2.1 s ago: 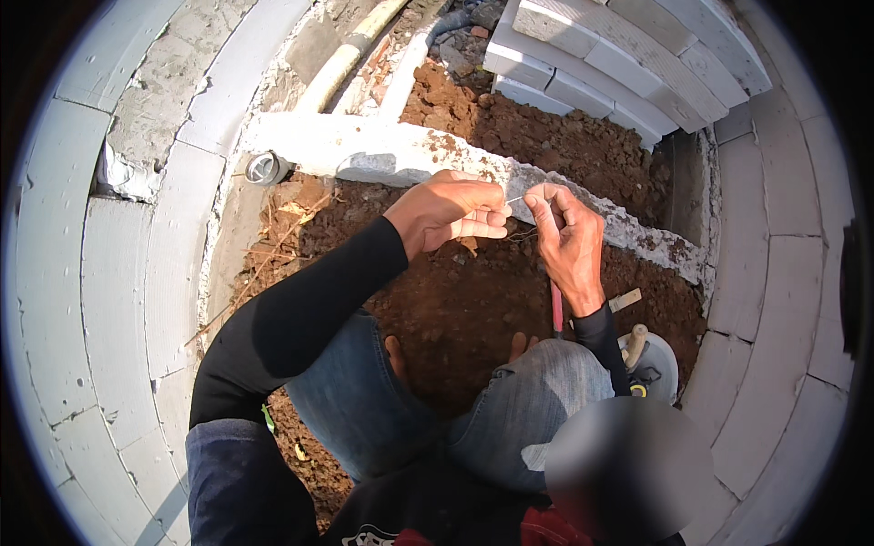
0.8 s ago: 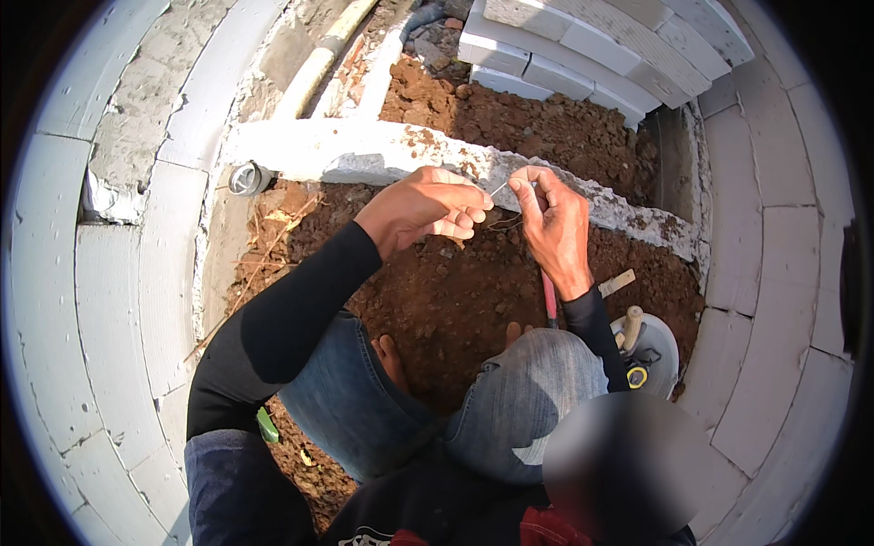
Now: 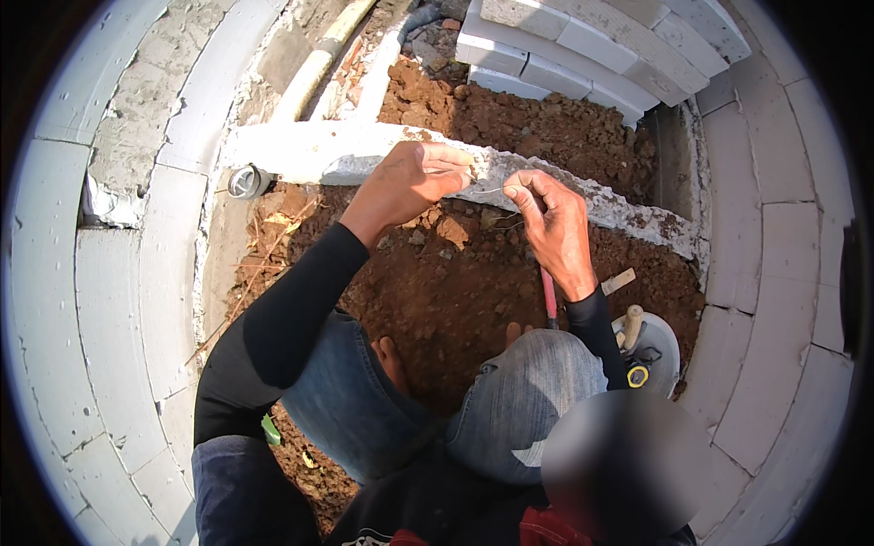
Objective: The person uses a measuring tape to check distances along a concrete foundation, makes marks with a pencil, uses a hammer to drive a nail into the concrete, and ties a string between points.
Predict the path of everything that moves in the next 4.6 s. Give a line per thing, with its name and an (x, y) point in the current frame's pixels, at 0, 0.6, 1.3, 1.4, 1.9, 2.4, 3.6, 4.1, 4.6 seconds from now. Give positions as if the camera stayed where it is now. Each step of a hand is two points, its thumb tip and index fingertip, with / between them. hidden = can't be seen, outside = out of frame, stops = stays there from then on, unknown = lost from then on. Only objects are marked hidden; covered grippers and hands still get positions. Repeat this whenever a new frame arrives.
thin white string: (492, 190) (478, 200) (470, 188) (466, 187) (482, 193) (478, 189) (484, 189) stops
left hand: (467, 187)/(466, 175) (471, 189)/(477, 190) (456, 171)/(465, 169) (451, 164)/(459, 164) (473, 194)/(468, 192) (467, 187)/(456, 190) (474, 172)/(482, 168) (473, 173)/(477, 166) (481, 181)/(483, 175)
right hand: (517, 188)/(517, 182) (496, 203)/(491, 185) (479, 211)/(479, 198) (478, 215)/(478, 206) (491, 193)/(487, 199) (493, 200)/(487, 195) (492, 191)/(489, 180) (495, 192)/(486, 185) (500, 187)/(491, 185)

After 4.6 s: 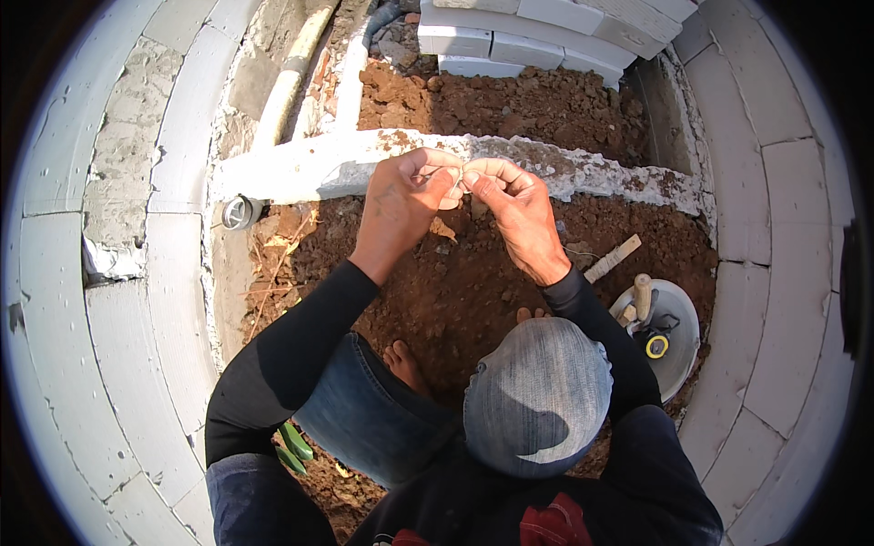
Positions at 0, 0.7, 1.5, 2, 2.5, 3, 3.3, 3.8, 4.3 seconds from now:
thin white string: (462, 179) (465, 180) (459, 180) (465, 181) (459, 186) (462, 193) (464, 204) (489, 211) (508, 244)
left hand: (453, 174)/(456, 167) (456, 178)/(459, 173) (444, 173)/(450, 173) (454, 174)/(458, 173) (446, 175)/(451, 172) (452, 183)/(451, 174) (458, 184)/(455, 175) (287, 208)/(269, 205) (260, 224)/(251, 222)
right hand: (473, 176)/(464, 176) (474, 178)/(465, 185) (474, 183)/(462, 187) (472, 181)/(464, 189) (468, 183)/(464, 190) (474, 178)/(462, 173) (474, 195)/(471, 196) (496, 199)/(497, 211) (515, 242)/(520, 252)

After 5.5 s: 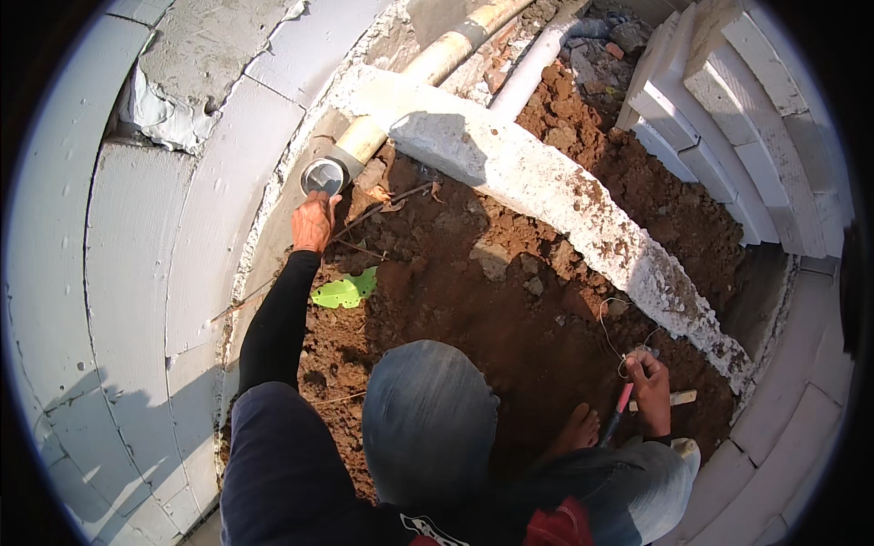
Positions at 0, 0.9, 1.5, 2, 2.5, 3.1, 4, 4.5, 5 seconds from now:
thin white string: (621, 359) (630, 343) (626, 308) (669, 347) (643, 324) (578, 336) (660, 423) (615, 342) hidden
red-handled hammer: (623, 401) (623, 401) (623, 401) (623, 401) (612, 388) (608, 509) (637, 486) (660, 478) hidden
yellowish pipe with grey elbow: (421, 75) (485, 55) stops
left hand: (340, 194)/(326, 201) (531, 268)/(520, 236) (632, 296)/(617, 292) (678, 276)/(670, 268) (647, 296)/(637, 283) (614, 233)/(608, 223) (808, 343)/(818, 319) (608, 213)/(605, 197) (627, 322)/(632, 279)
right hand: (627, 359)/(623, 366) (638, 339)/(630, 343) (679, 393)/(682, 368) (629, 433)/(636, 411) (599, 410)/(607, 407) (598, 530)/(596, 523) (639, 492)/(615, 491) (642, 524)/(640, 501) (621, 503)/(623, 502)

